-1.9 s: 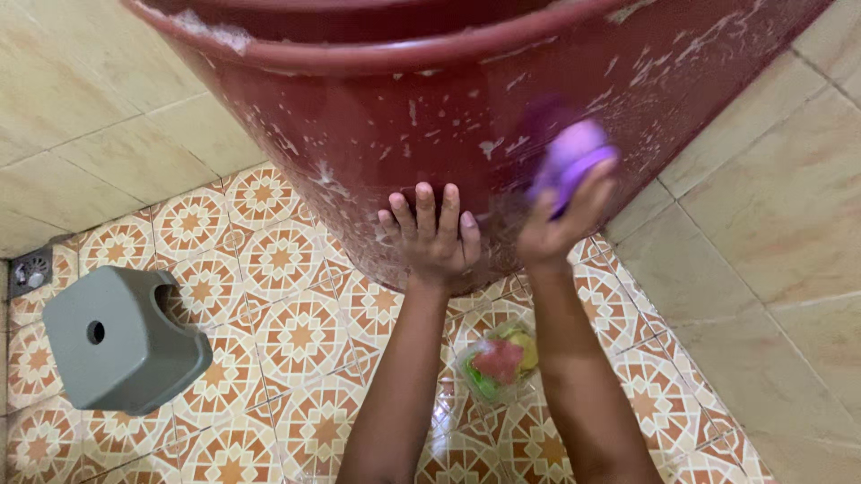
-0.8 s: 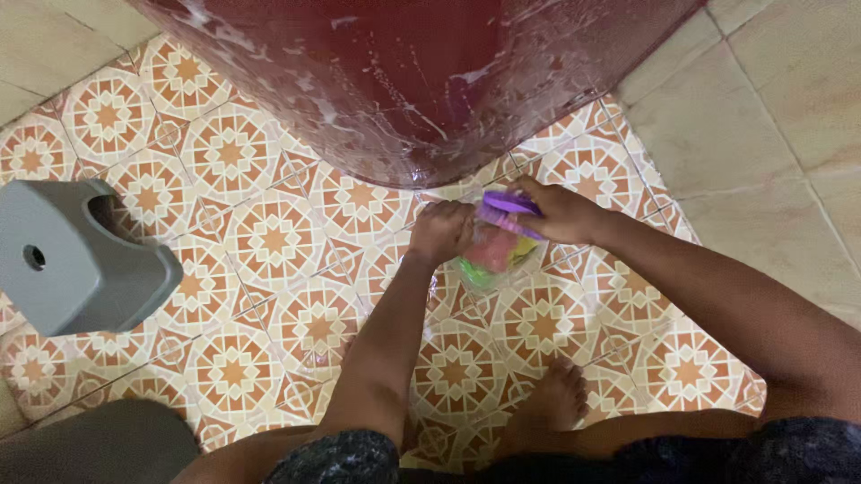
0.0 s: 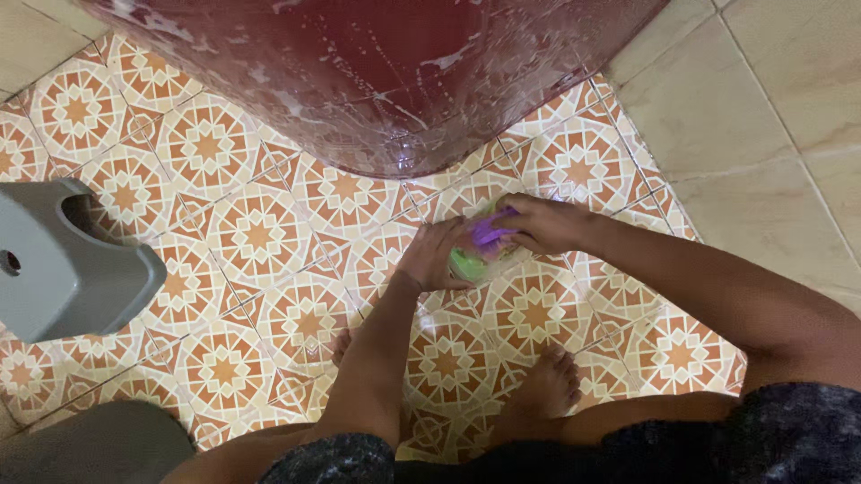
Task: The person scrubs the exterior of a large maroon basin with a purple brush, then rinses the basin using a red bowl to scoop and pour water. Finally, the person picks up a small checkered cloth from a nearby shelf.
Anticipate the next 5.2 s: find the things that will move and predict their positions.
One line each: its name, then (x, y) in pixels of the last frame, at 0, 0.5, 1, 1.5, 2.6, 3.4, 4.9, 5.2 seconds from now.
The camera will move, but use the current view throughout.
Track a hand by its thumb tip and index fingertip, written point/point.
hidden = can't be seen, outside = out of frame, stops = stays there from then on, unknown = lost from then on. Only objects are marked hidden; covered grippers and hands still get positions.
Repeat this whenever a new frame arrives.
purple scrub brush: (490, 231) (499, 245) (514, 232) (565, 172) (601, 170) (608, 178) (620, 151) (620, 151)
clear plastic container with sponges: (484, 247) (500, 254) (518, 243) (577, 168) (612, 167) (619, 172) hidden hidden
left hand: (470, 289)/(463, 220) (483, 294)/(483, 218) (501, 277)/(510, 215) (555, 210)/(575, 142) (588, 207)/(619, 143) (591, 181)/(596, 146) unknown
right hand: (509, 244)/(491, 231) (527, 257)/(496, 239) (546, 257)/(513, 224) (595, 186)/(565, 169) (624, 185)/(614, 169) (614, 166)/(616, 144) unknown

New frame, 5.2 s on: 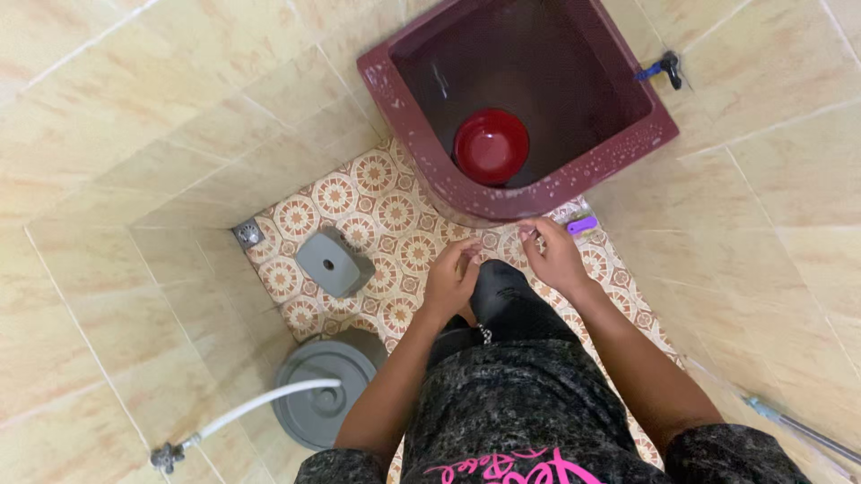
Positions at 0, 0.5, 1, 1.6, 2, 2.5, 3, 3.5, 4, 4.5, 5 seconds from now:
red and black bowl: (491, 147) (491, 147) (487, 143) (480, 93) (472, 106) (425, 55) (404, 24) (399, 34) (438, 77) (419, 49) (472, 85)
left hand: (476, 257)/(478, 239) (467, 162)/(475, 144) (449, 121)/(458, 107) (412, 85)/(424, 72) (402, 86)/(414, 76) (384, 82)/(388, 53) (383, 88)/(381, 42) (399, 84)/(395, 54) (394, 99)/(395, 64) (397, 79)/(386, 40) (415, 104)/(419, 72)
right hand: (523, 236)/(522, 225) (513, 173)/(516, 158) (509, 163)/(525, 163) (494, 119)/(498, 119) (478, 137)/(495, 130) (445, 83)/(464, 65) (421, 58)/(439, 23) (416, 68)/(432, 35) (454, 113)/(477, 87) (428, 88)/(445, 50) (480, 123)/(506, 100)

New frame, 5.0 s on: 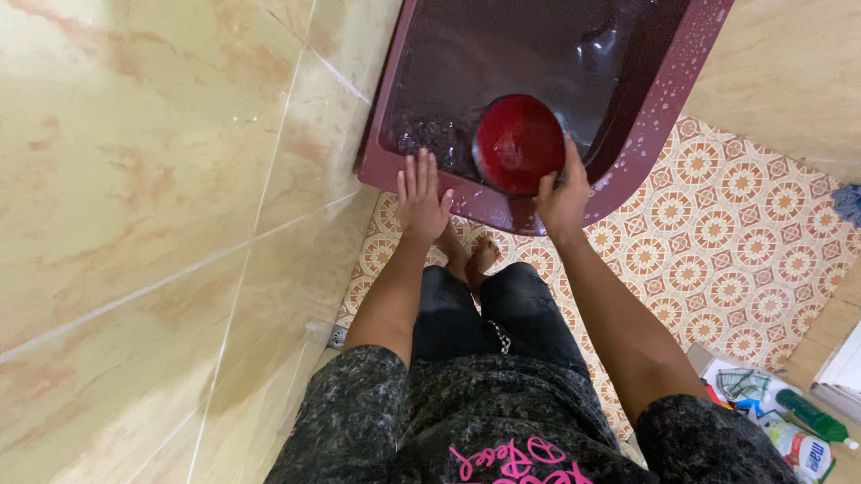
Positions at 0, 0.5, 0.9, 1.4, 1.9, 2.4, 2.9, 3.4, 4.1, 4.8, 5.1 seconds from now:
red and black bowl: (519, 144) (519, 144) (527, 149) (574, 211) (576, 240) (499, 272) (480, 261) (441, 257) (432, 238) (452, 264) (437, 250)
left hand: (452, 186)/(430, 152) (465, 209)/(447, 173) (474, 227)/(459, 187) (504, 244)/(510, 209) (510, 245)/(502, 201) (440, 239)/(414, 206) (420, 256)/(416, 237) (415, 276)/(409, 252) (398, 275)/(376, 236) (397, 259)/(406, 243) (384, 221)/(382, 209)
right hand: (554, 174)/(569, 134) (552, 162)/(557, 121) (559, 179)/(577, 145) (607, 234)/(628, 200) (609, 266)/(633, 237) (532, 289)/(541, 260) (510, 282)/(518, 263) (490, 261)/(480, 257) (462, 245)/(455, 244) (490, 277)/(490, 267) (476, 253)/(480, 258)

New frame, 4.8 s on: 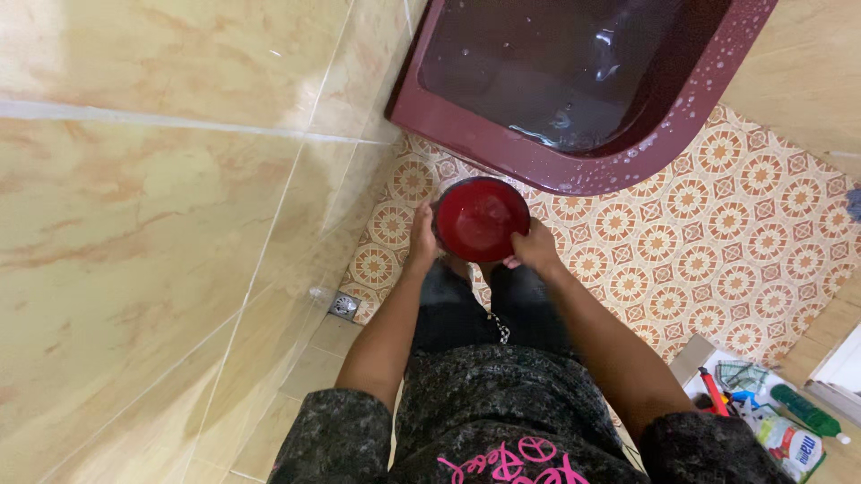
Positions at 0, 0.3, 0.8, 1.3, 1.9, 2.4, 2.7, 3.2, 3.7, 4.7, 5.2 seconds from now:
red and black bowl: (480, 219) (466, 203) (528, 230) (602, 232) (616, 209) (646, 131) (661, 71) (594, 90) (612, 113) (681, 196) (698, 196)
left hand: (426, 207)/(433, 194) (414, 167)/(411, 157) (460, 166)/(453, 153) (542, 196)/(546, 166) (557, 190)/(564, 164) (563, 160)/(563, 143) (576, 184)/(571, 152) (578, 198)/(571, 160) (583, 206)/(581, 165) (612, 227)/(604, 196) (636, 211)/(645, 165)
right hand: (519, 235)/(519, 227) (508, 208)/(510, 215) (568, 237)/(564, 239) (625, 224)/(629, 235) (650, 233)/(675, 193) (667, 171)/(707, 130) (644, 111)/(715, 61) (619, 107)/(627, 80) (652, 133)/(639, 123) (709, 230)/(706, 208) (727, 232)/(726, 208)

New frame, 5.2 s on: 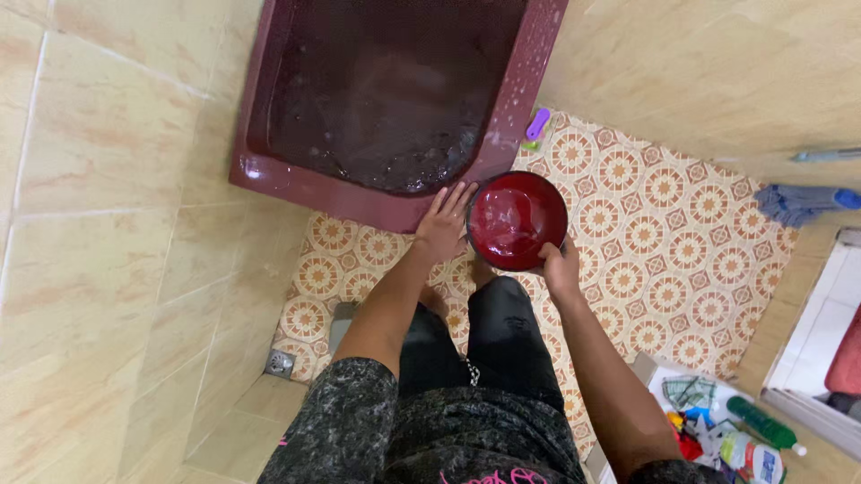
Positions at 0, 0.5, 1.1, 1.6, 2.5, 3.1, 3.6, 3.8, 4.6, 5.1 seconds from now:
red and black bowl: (517, 221) (553, 164) (581, 123) (606, 58) (615, 68) (575, 137) (582, 149) (567, 179) (568, 201) (492, 145)
left hand: (466, 241)/(466, 197) (506, 173)/(508, 128) (525, 115)/(530, 65) (538, 41)/outside (546, 84)/(545, 41) (524, 142)/(524, 107) (507, 181)/(509, 145) (490, 201)/(493, 168) (461, 238)/(454, 205) (420, 213)/(404, 188)
right hand: (544, 251)/(546, 229) (583, 193)/(590, 165) (612, 147)/(620, 126) (635, 83)/(634, 75) (640, 99)/(637, 85) (589, 162)/(616, 148) (586, 174)/(620, 163) (565, 205)/(606, 192) (584, 226)/(602, 219) (523, 180)/(536, 142)

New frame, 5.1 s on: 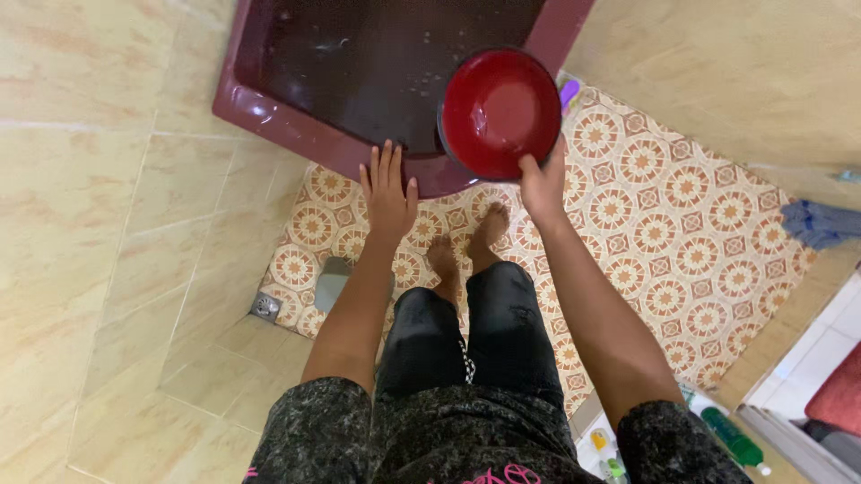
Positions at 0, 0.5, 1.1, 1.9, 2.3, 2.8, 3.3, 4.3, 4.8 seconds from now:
red and black bowl: (499, 114) (437, 73) (420, 97) (496, 216) (474, 240) (498, 239) (504, 219) (589, 118) (630, 114)
left hand: (411, 179)/(397, 149) (396, 167)/(362, 136) (395, 165)/(359, 137) (409, 226)/(395, 190) (400, 233)/(406, 193) (410, 238)/(413, 195) (431, 234)/(437, 193) (536, 145)/(530, 99) (562, 113)/(553, 67)
right hand: (526, 159)/(548, 118) (460, 109)/(478, 54) (448, 122)/(454, 102) (523, 247)/(522, 228) (502, 262)/(500, 248) (524, 263)/(523, 250) (530, 242)/(532, 230) (624, 125)/(626, 114) (671, 115)/(660, 102)

